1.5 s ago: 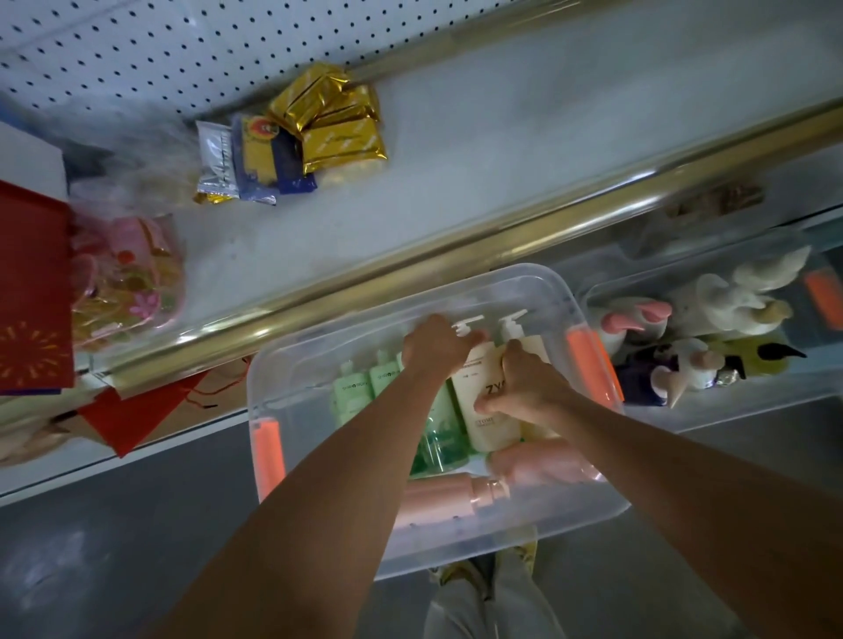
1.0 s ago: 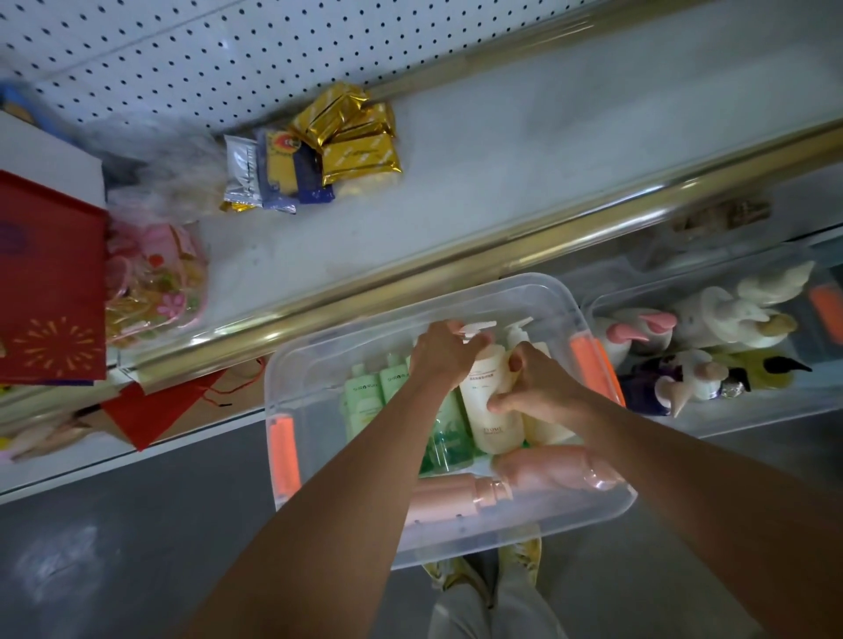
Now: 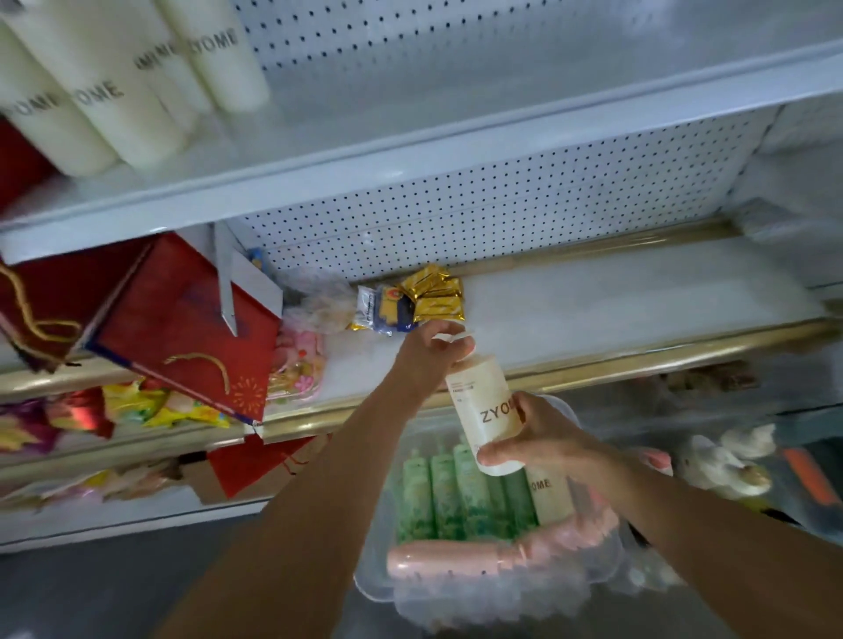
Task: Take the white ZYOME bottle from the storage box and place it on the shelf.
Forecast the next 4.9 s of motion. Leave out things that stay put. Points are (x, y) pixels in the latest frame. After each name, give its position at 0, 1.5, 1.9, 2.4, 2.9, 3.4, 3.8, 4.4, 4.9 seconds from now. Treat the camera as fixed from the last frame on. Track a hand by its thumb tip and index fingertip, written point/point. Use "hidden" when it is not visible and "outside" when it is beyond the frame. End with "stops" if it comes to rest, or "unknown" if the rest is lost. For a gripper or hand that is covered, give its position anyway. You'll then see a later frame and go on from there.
white ZYOME pump bottle: (483, 411) (213, 74) (227, 81) (228, 74) (197, 69) (196, 61) stops
white ZYOME pump bottle: (548, 489) (548, 489) (548, 489) (548, 489) (548, 489) (548, 489) (548, 489) (548, 489) (534, 477)
left hand: (471, 343)/(466, 335) outside outside outside outside (386, 171)/(387, 166) (512, 394)/(514, 392) (520, 457)/(523, 456) (536, 435)/(541, 445)
right hand: (480, 462)/(492, 420) (152, 130)/(213, 78) (176, 131)/(228, 85) (176, 119)/(227, 75) (235, 114)/(260, 75) (476, 171)/(471, 165) (564, 388)/(562, 381) (535, 480)/(542, 475) (530, 502)/(543, 499)

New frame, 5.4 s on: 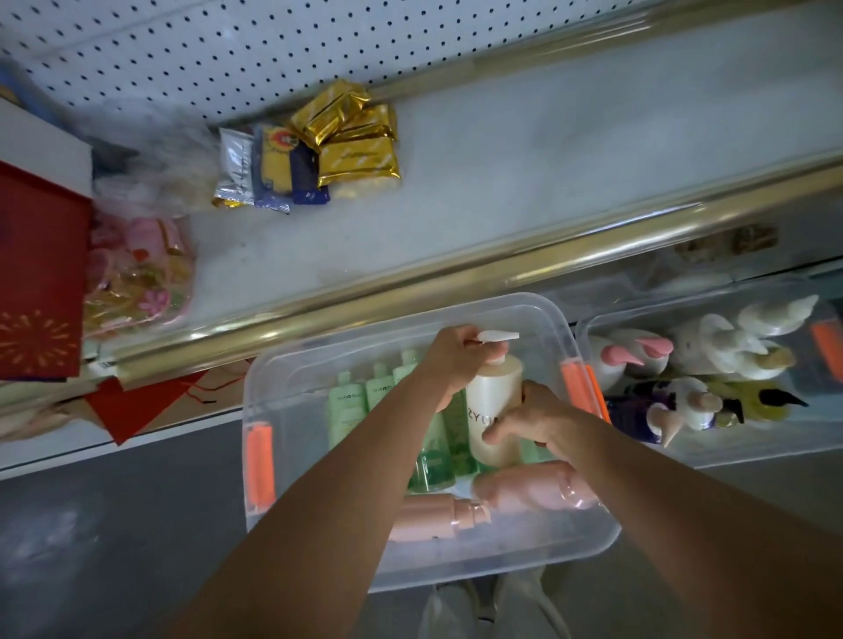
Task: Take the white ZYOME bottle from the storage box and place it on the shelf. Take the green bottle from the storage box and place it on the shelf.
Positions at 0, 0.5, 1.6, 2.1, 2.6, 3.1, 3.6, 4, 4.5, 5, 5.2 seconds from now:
white ZYOME pump bottle: (494, 408) (453, 407) hidden hidden hidden hidden hidden hidden hidden hidden hidden
left hand: (506, 347)/(496, 348) (430, 291)/(416, 315) unknown
right hand: (482, 444)/(500, 407) (443, 468)/(435, 399) unknown

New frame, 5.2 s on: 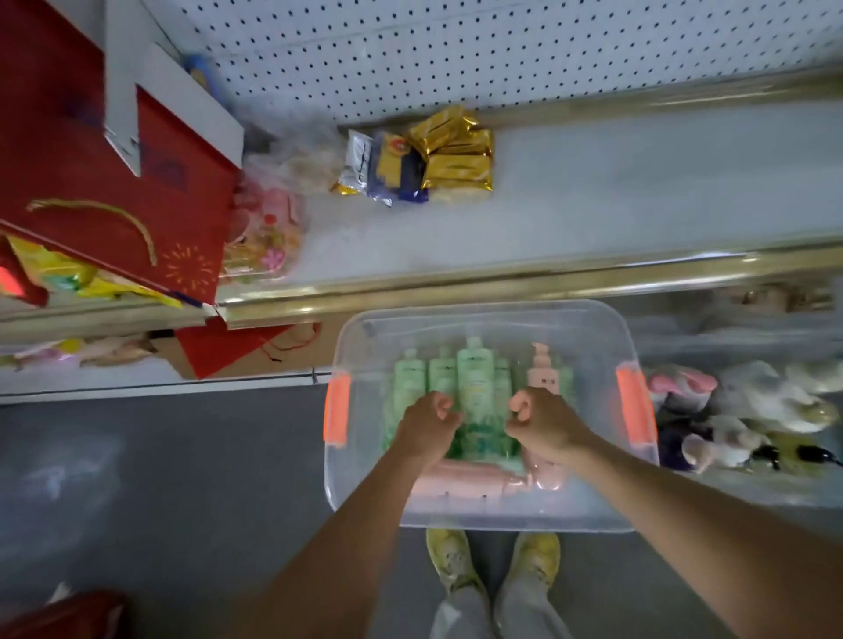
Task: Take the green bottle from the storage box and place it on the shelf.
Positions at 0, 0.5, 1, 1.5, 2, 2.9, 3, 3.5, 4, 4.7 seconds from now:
green bottle: (476, 391) (476, 391) (478, 400) (483, 321) (432, 58) hidden hidden hidden outside hidden
left hand: (460, 414)/(451, 403) (452, 414)/(473, 406) (469, 348)/(458, 340) (461, 243)/(442, 218) outside unknown
right hand: (507, 427)/(508, 408) (453, 452)/(482, 428) (464, 457)/(479, 419) (486, 431)/(506, 351) (400, 364)/(440, 131) unknown

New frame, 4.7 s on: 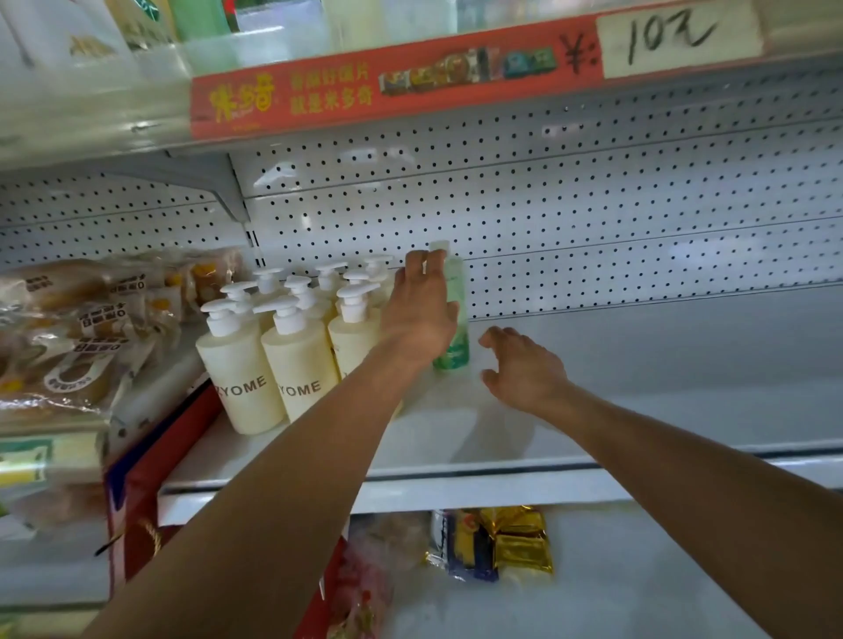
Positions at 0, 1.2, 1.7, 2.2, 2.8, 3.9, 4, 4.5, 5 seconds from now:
green bottle: outside outside outside outside outside outside outside (503, 438) (444, 349)
left hand: (451, 299)/(441, 250) outside outside outside outside (584, 586)/(545, 541) (583, 554)/(547, 511) (495, 366)/(473, 325) (459, 320)/(437, 257)
right hand: (487, 367)/(484, 334) outside outside outside outside outside outside (483, 500)/(505, 426) (429, 411)/(456, 365)

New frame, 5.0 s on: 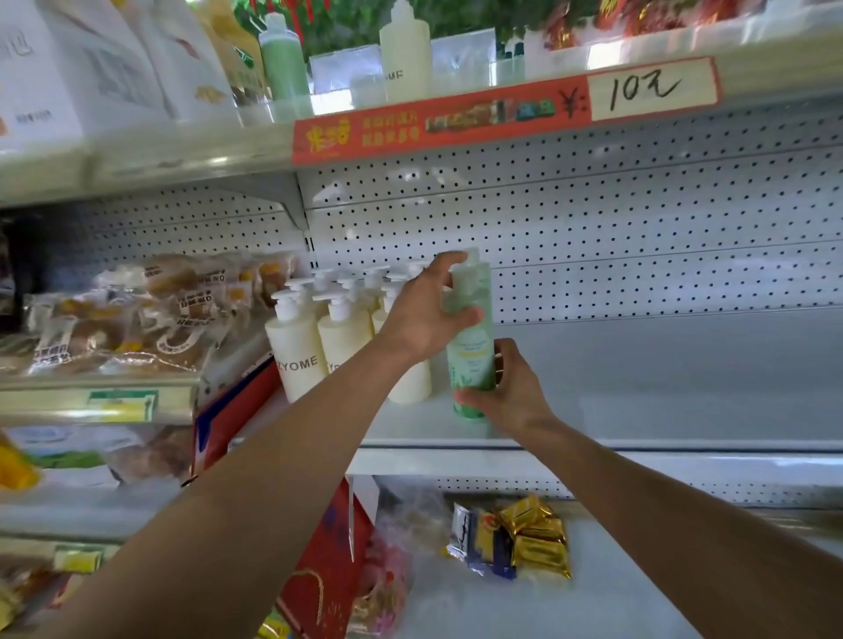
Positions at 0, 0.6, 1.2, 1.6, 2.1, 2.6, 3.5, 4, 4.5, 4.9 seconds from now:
green bottle: (470, 337) (461, 324) stops
green bottle: outside outside outside outside outside outside outside outside outside (546, 582)
left hand: (483, 312)/(467, 260) (468, 293)/(458, 253) (468, 290)/(457, 251) (478, 323)/(473, 306) (550, 584)/(537, 563) outside outside outside (520, 635)/(507, 624) (546, 523)/(534, 504)
right hand: (455, 392)/(481, 355) (447, 370)/(471, 340) (450, 373)/(478, 343) (523, 389)/(523, 365) (619, 568)/(604, 547) outside outside outside outside outside/(567, 618)

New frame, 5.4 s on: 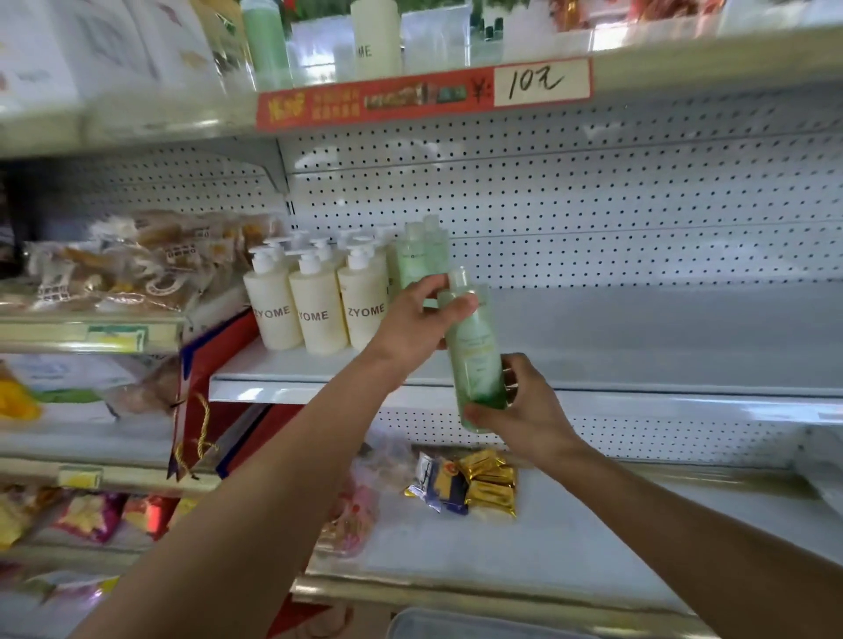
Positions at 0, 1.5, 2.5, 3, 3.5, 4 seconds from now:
green bottle: (474, 353) (407, 301) (407, 309) (407, 309) hidden hidden
left hand: (472, 295)/(467, 285) (407, 265)/(399, 233) (408, 434)/(407, 417) outside/(444, 637) outside outside
right hand: (464, 408)/(486, 367) (394, 346)/(419, 318) (462, 421)/(453, 396) (504, 631)/(498, 605) outside outside

